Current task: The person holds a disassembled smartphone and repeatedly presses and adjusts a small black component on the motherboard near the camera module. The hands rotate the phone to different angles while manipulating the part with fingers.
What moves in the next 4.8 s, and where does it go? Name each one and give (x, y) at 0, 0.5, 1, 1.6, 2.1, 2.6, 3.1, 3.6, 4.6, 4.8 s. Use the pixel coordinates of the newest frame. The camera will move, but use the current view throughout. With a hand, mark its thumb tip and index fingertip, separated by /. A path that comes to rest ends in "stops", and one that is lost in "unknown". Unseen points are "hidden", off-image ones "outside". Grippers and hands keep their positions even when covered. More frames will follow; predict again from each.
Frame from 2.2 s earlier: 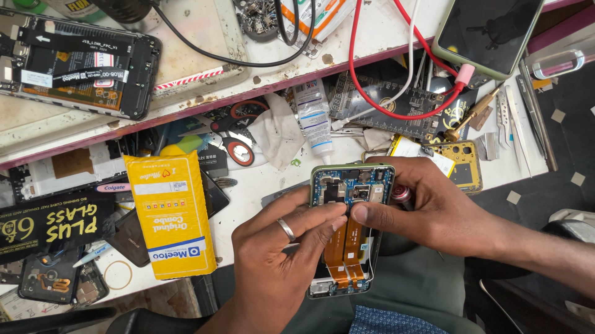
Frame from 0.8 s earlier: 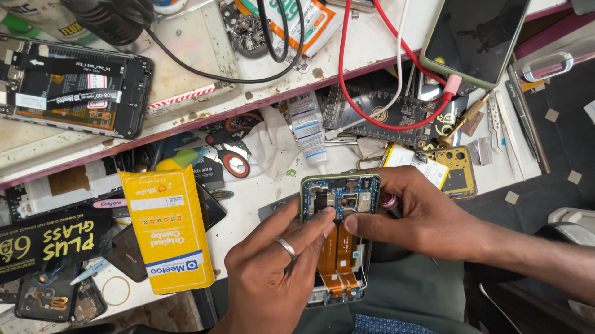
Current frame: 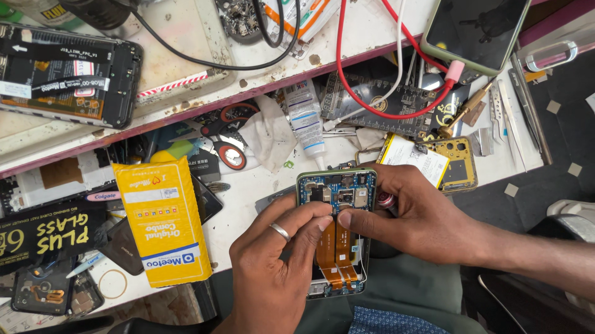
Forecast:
left hand: (322, 219)/(324, 204) (321, 222)/(323, 208) (326, 221)/(319, 191) (315, 225)/(327, 202) (321, 225)/(327, 200) (320, 229)/(328, 204) (322, 225)/(331, 197) stops
right hand: (344, 219)/(342, 211) (344, 219)/(342, 214) (346, 214)/(348, 216) (348, 214)/(347, 217) (348, 214)/(343, 218) (350, 213)/(342, 216) (348, 215)/(334, 209) (347, 214)/(339, 212) (345, 216)/(331, 201) (344, 214)/(335, 204)

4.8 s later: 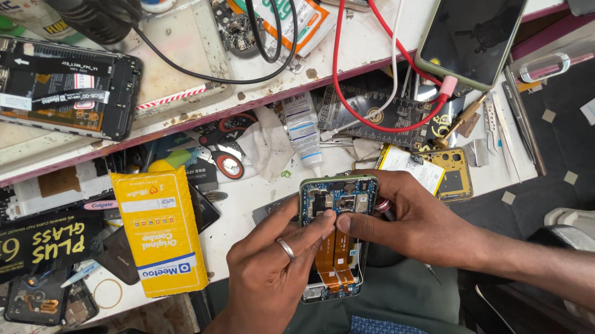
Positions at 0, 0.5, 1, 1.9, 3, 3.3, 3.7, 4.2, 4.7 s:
opened green smartphone with orange flex cables: (337, 239) (336, 242) (340, 242) (338, 242) (340, 248) (338, 248) (338, 247) (342, 252) (337, 270)
precision screwdriver with red cap: (383, 207) (382, 207) (384, 205) (383, 207) (382, 204) (383, 206) (382, 203) (384, 203) (381, 232)
left hand: (322, 235)/(330, 210) (321, 235)/(327, 211) (325, 233)/(328, 208) (320, 238)/(327, 215) (322, 232)/(321, 211) (321, 235)/(324, 215) (321, 233)/(324, 214) (327, 235)/(327, 206) (324, 232)/(317, 218)
right hand: (340, 224)/(331, 213) (340, 223)/(336, 219) (344, 228)/(336, 215) (343, 227)/(336, 218) (345, 229)/(339, 222) (347, 230)/(337, 224) (348, 225)/(338, 218) (352, 222)/(344, 222) (352, 260)/(339, 244)

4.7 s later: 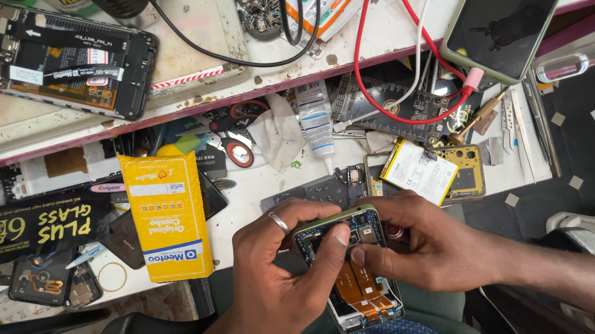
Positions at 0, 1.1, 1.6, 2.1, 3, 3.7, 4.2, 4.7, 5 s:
opened green smartphone with orange flex cables: (350, 269) (350, 270) (347, 259) (339, 249) (335, 241) (334, 246) (337, 240) (342, 244) (336, 248)
left hand: (341, 230)/(334, 214) (336, 228)/(333, 212) (328, 216)/(307, 180) (325, 220)/(314, 185) (322, 226)/(310, 182) (323, 217)/(309, 184) (325, 217)/(313, 188) (324, 218)/(318, 197) (322, 215)/(320, 194)
right hand: (363, 258)/(349, 241) (355, 251)/(343, 243) (354, 243)/(336, 227) (352, 247)/(346, 217) (350, 256)/(350, 231) (350, 254)/(349, 216) (349, 253)/(355, 225) (348, 250)/(349, 226) (346, 245)/(340, 222)

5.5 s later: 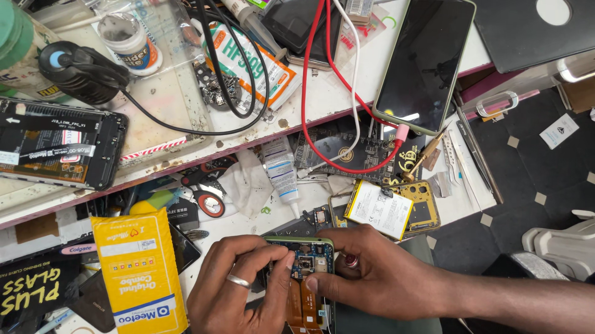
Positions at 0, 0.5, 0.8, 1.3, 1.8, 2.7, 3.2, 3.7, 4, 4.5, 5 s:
opened green smartphone with orange flex cables: (301, 290) (314, 276) (340, 256) (336, 256) (333, 260) (314, 280) (320, 277) (320, 286) (318, 291) (304, 297) (308, 304)
precision screwdriver with red cap: (351, 262) (362, 236) (374, 214) (371, 215) (370, 218) (355, 260) (351, 264) (354, 260) (354, 259) (354, 257) (350, 262)
left hand: (288, 256)/(278, 249) (249, 234)/(242, 235) (259, 247)/(256, 243) (258, 251)/(258, 243) (256, 252)/(258, 242) (307, 257)/(301, 243) (314, 264)/(308, 266) (310, 268)/(303, 272) (306, 264)/(299, 269) (289, 254)/(280, 242) (307, 262)/(286, 239)
right hand: (311, 286)/(298, 260) (319, 252)/(313, 252) (337, 221)/(330, 222) (338, 224)/(328, 222) (334, 229)/(326, 227) (319, 278)/(318, 258) (322, 283)/(313, 261) (319, 281)/(315, 271) (317, 280)/(314, 271) (316, 283)/(301, 266) (312, 290)/(317, 287)

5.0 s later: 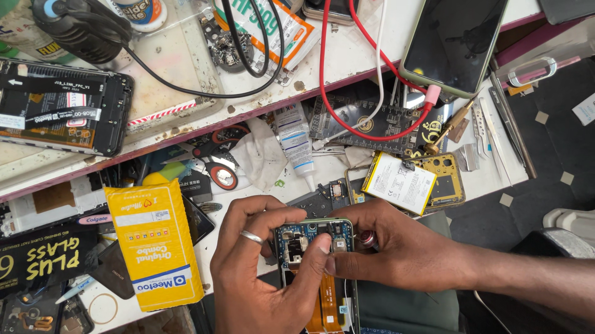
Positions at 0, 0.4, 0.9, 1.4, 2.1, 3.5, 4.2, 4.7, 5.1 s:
opened green smartphone with orange flex cables: (323, 280) (311, 280) (315, 282) (310, 290) (314, 290) (334, 279) (349, 228) stops
precision screwdriver with red cap: (367, 239) (365, 243) (365, 245) (366, 245) (367, 239) (372, 226) (391, 185) stops
left hand: (322, 238)/(300, 214) (334, 250)/(309, 218) (343, 260)/(323, 231) (327, 254)/(316, 224) (325, 245)/(319, 226) (298, 228)/(311, 208) (269, 238)/(261, 235) (268, 226)/(274, 217) (267, 220)/(268, 214)
right hand: (326, 267)/(331, 264) (331, 279)/(315, 260) (332, 284)/(324, 268) (331, 289)/(310, 268) (325, 273)/(315, 261) (334, 252)/(328, 255) (350, 194)/(347, 194) (350, 201)/(342, 202) (343, 199)/(344, 199)

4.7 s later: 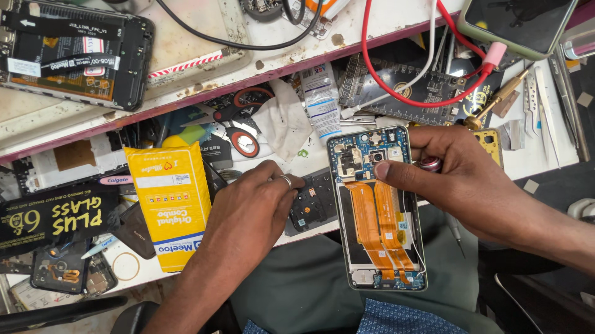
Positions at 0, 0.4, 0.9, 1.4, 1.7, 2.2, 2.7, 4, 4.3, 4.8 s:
opened green smartphone with orange flex cables: (377, 209) (376, 207) (364, 196) (367, 210) (364, 208) (351, 229) (346, 236) (355, 264) (354, 267) (357, 260)
precision screwdriver with red cap: (430, 165) (430, 164) (439, 180) (445, 202) (439, 200) (421, 211) (414, 217) (409, 211) (407, 216) (414, 206)
left hand: (290, 196)/(296, 187) (290, 189)/(292, 183) (312, 246)/(329, 229) (370, 300)/(351, 299) (366, 245)/(353, 232) (337, 214)/(328, 198) (332, 212)/(321, 200) (334, 208)/(324, 193) (333, 214)/(335, 198) (342, 222)/(337, 189)
right hand: (384, 174)/(373, 176) (376, 172)/(375, 173) (385, 192)/(383, 177) (387, 217)/(383, 193) (384, 218)/(379, 191) (372, 233)/(364, 206) (362, 238)/(352, 209) (361, 239)/(350, 225) (362, 248)/(356, 237) (365, 234)/(359, 225)

